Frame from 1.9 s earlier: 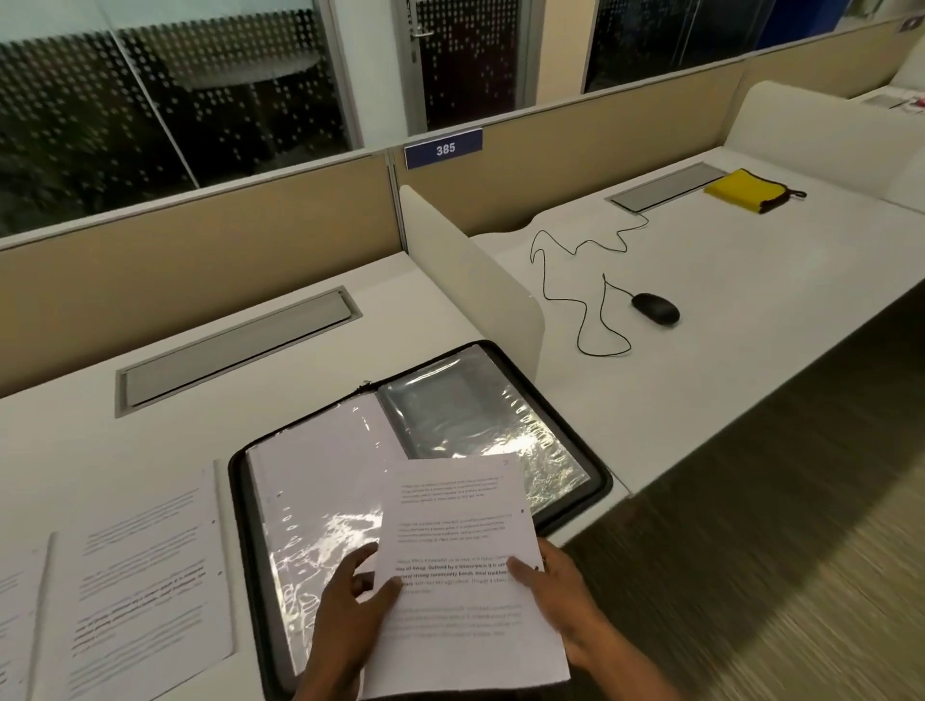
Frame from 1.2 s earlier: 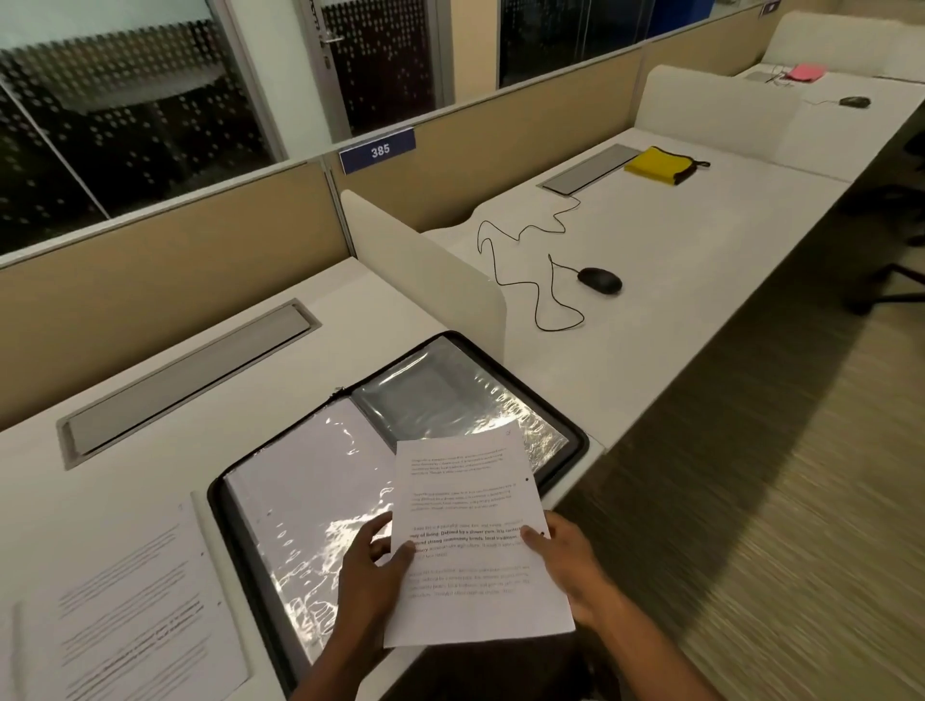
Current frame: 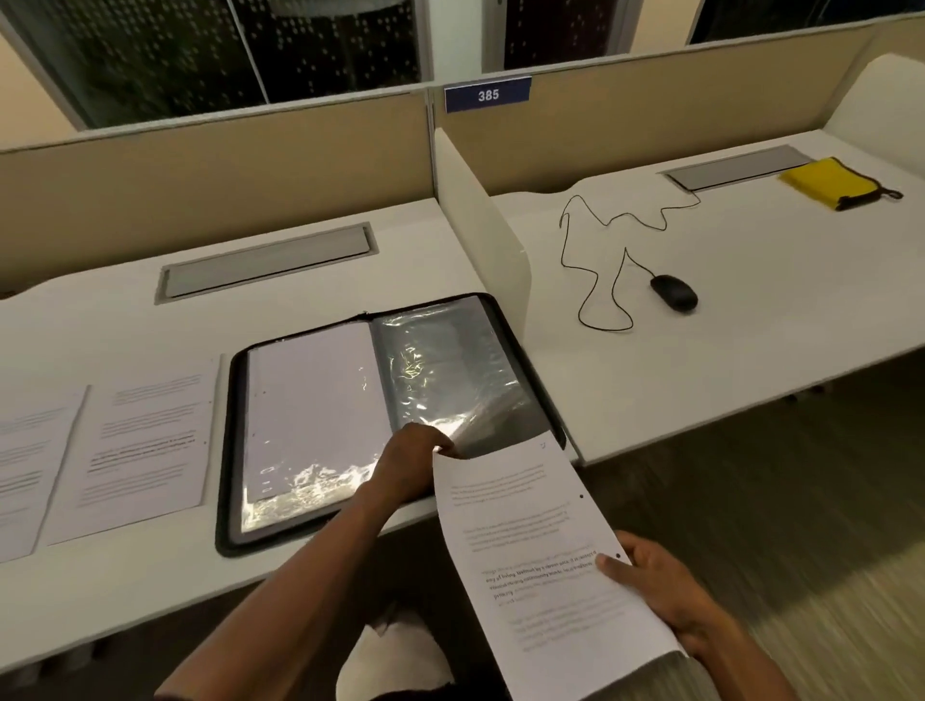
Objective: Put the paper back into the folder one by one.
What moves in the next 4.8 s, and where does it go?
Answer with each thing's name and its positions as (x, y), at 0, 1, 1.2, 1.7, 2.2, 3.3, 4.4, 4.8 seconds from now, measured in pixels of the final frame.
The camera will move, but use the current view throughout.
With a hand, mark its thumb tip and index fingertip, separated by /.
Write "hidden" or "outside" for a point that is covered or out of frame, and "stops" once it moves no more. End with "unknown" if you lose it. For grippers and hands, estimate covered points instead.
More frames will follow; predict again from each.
printed white paper sheet: (542, 567) (531, 547) (537, 535) (546, 539) (548, 531) (528, 530) (492, 494) (488, 476)
left hand: (461, 459)/(453, 456) (455, 449)/(448, 450) (455, 450)/(452, 450) (440, 486)/(436, 484) (464, 496)/(446, 472) (488, 503)/(453, 457) (432, 517)/(413, 505) (453, 542)/(428, 516)
right hand: (599, 566)/(588, 544) (582, 525)/(569, 516) (589, 520)/(573, 512) (595, 513)/(583, 506) (594, 508)/(582, 496) (571, 504)/(560, 513) (566, 539)/(558, 528) (561, 518)/(555, 513)

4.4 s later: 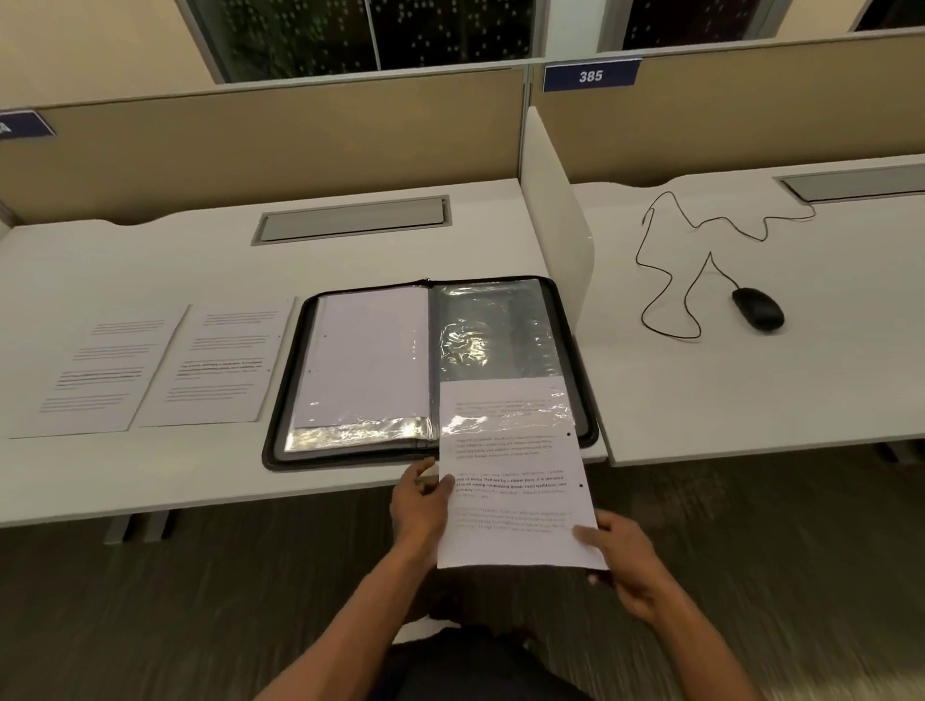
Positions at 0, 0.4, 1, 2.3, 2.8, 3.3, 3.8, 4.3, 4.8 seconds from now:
printed white paper sheet: (510, 468) (504, 449) (498, 399) (496, 352) (499, 358) (498, 345) (493, 347) (432, 327) (379, 356)
clear plastic sleeve: (499, 357) (499, 357) (499, 357) (489, 349) (492, 351) (490, 349) (491, 353) (425, 337) (373, 362)
left hand: (449, 475)/(434, 461) (464, 504)/(446, 474) (458, 470)/(433, 441) (492, 406)/(489, 418) (487, 410)/(490, 414) (484, 405)/(489, 406) (487, 408)/(492, 405) (370, 327)/(381, 327) (307, 382)/(298, 362)
right hand: (575, 528)/(570, 516) (574, 506)/(569, 500) (551, 466)/(554, 459) (499, 435)/(506, 424) (492, 442)/(494, 420) (482, 423)/(482, 415) (529, 386)/(557, 376) (401, 354)/(403, 334) (357, 400)/(368, 375)

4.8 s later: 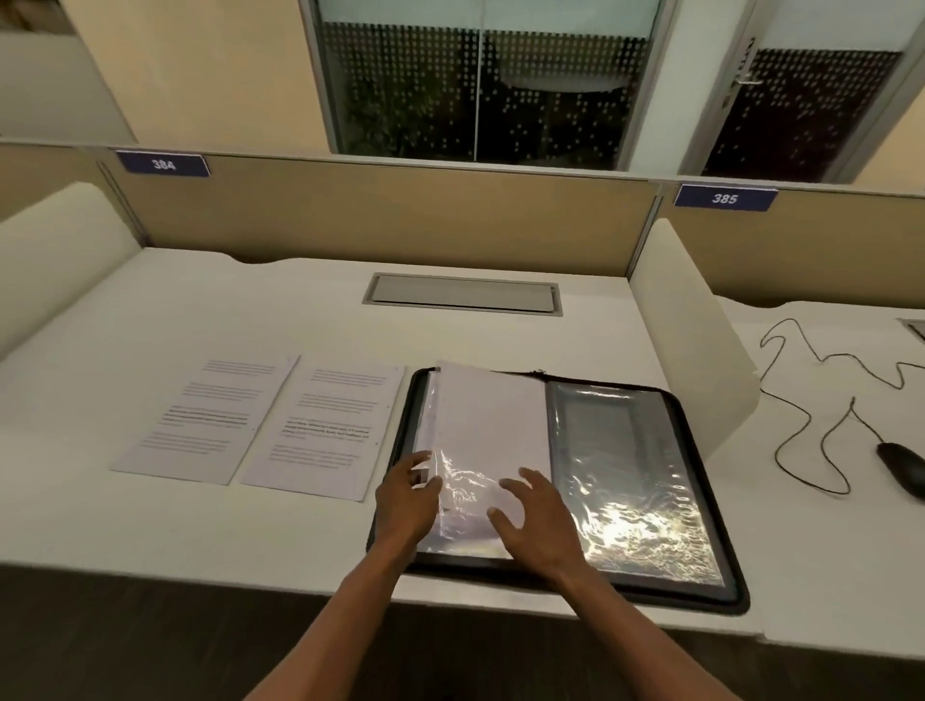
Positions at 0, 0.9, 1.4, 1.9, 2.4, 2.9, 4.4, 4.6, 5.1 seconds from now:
printed white paper sheet: (210, 415) (210, 415) (210, 415) (220, 411) (197, 411) (231, 362) (604, 617) (625, 626) (640, 626)
left hand: (436, 478)/(427, 452) (387, 522)/(394, 515) (232, 463)/(214, 441) (170, 437)/(128, 427) (145, 426)/(140, 426) (165, 381)/(171, 368) (573, 675)/(564, 649) (575, 640)/(572, 613) (578, 636)/(574, 610)
right hand: (490, 510)/(497, 480) (452, 527)/(462, 480) (284, 471)/(305, 411) (183, 475)/(201, 433) (145, 467)/(187, 439) (242, 388)/(254, 387) outside/(687, 686) outside/(706, 690) outside/(718, 678)

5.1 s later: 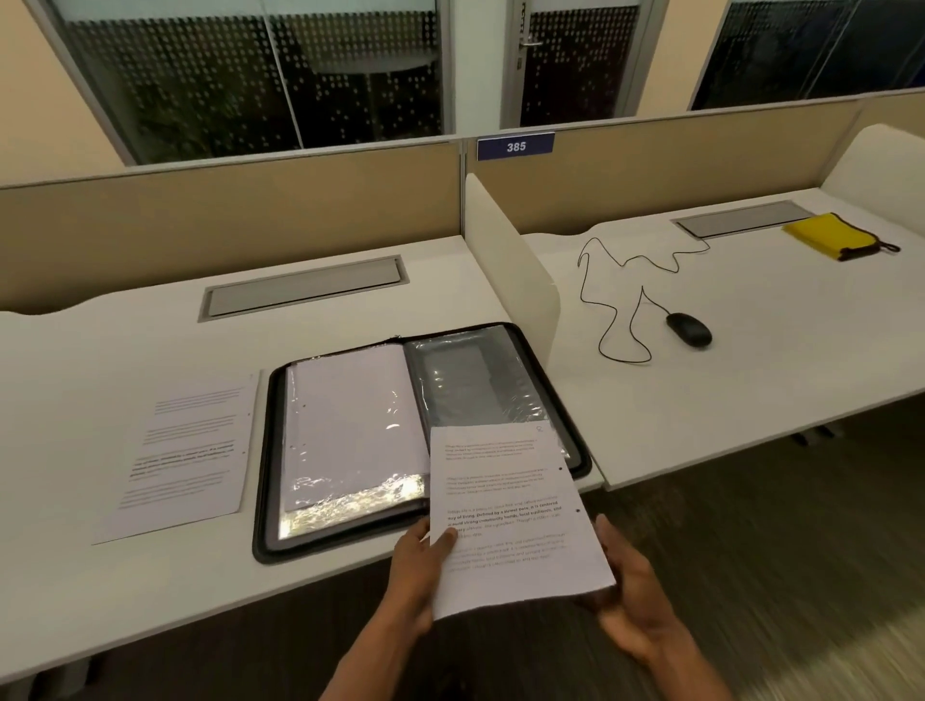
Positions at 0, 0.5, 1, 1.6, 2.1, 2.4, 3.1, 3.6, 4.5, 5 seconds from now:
printed white paper sheet: (510, 512) (548, 516) (603, 529) (623, 558) (629, 564) (618, 581) (589, 570) (596, 573) (586, 545) (576, 543)
left hand: (455, 538)/(450, 519) (490, 532)/(487, 523) (482, 472)/(478, 456) (483, 474)/(477, 486) (480, 473)/(476, 475) (482, 464)/(480, 468) (495, 465)/(481, 468) (497, 466)/(492, 470) (489, 469)/(490, 467) (539, 532)/(507, 509)
right hand: (587, 520)/(561, 521) (587, 574)/(594, 546) (654, 595)/(660, 560) (665, 618)/(679, 586) (687, 648)/(681, 600) (682, 645)/(677, 597) (674, 592)/(662, 565) (679, 596)/(664, 569) (660, 573)/(654, 553) (641, 583)/(640, 563)

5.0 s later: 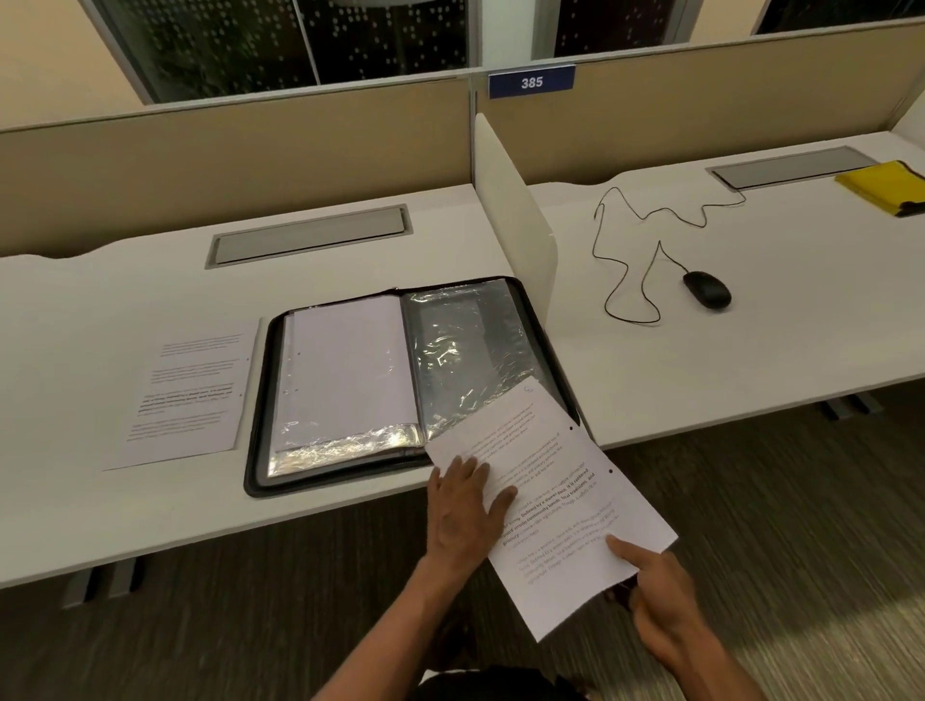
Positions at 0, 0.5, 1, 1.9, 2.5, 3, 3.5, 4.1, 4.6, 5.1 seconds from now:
printed white paper sheet: (546, 499) (546, 498) (553, 502) (508, 498) (501, 465) (496, 474) (490, 446) (489, 432) (489, 406) (475, 380)
left hand: (511, 486)/(485, 463) (514, 473)/(480, 431) (511, 465)/(483, 424) (512, 469)/(488, 422) (479, 474)/(466, 451) (442, 505)/(429, 476) (453, 473)/(437, 445) (475, 417)/(473, 422) (476, 415)/(474, 416) (471, 415)/(472, 413)
right hand: (607, 541)/(611, 523) (605, 545)/(610, 522) (634, 526)/(623, 527) (569, 549)/(561, 558) (561, 505)/(556, 499) (578, 511)/(614, 481) (510, 473)/(509, 438) (502, 468)/(505, 440) (493, 442)/(491, 407) (480, 426)/(482, 404)

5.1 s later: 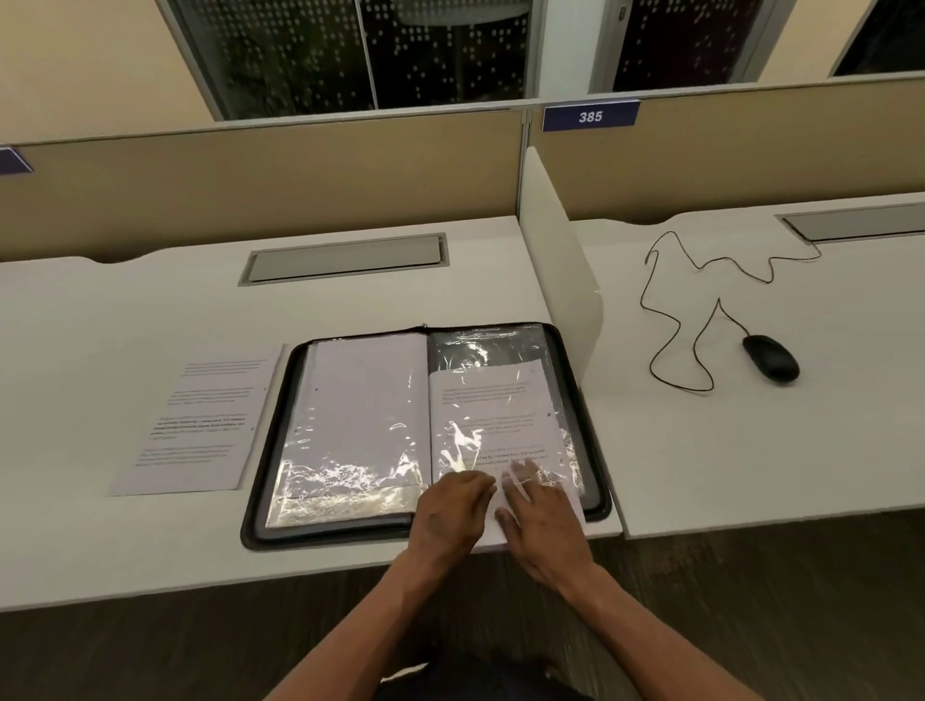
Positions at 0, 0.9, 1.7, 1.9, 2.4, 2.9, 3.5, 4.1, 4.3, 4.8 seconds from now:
printed white paper sheet: (499, 445) (490, 402) (489, 402) (489, 399) (440, 393) (358, 412) (351, 413) stops
clear plastic sleeve: (500, 409) (491, 410) (493, 414) (493, 413) (440, 403) (356, 424) (347, 424) stops
left hand: (490, 488)/(491, 484) (480, 488)/(482, 491) (471, 498)/(476, 488) (465, 495)/(470, 479) (385, 430)/(392, 423) (295, 466)/(294, 453) (193, 448)/(154, 440) (184, 451)/(144, 452) (175, 448)/(139, 450) (182, 448)/(139, 441)
right hand: (498, 503)/(504, 473) (482, 487)/(492, 489) (539, 464)/(558, 465) (552, 466)/(569, 463) (419, 434)/(419, 427) (351, 456)/(361, 426) (257, 453)/(285, 415) (167, 460)/(220, 420) (194, 433)/(234, 396) (207, 411)/(206, 403)

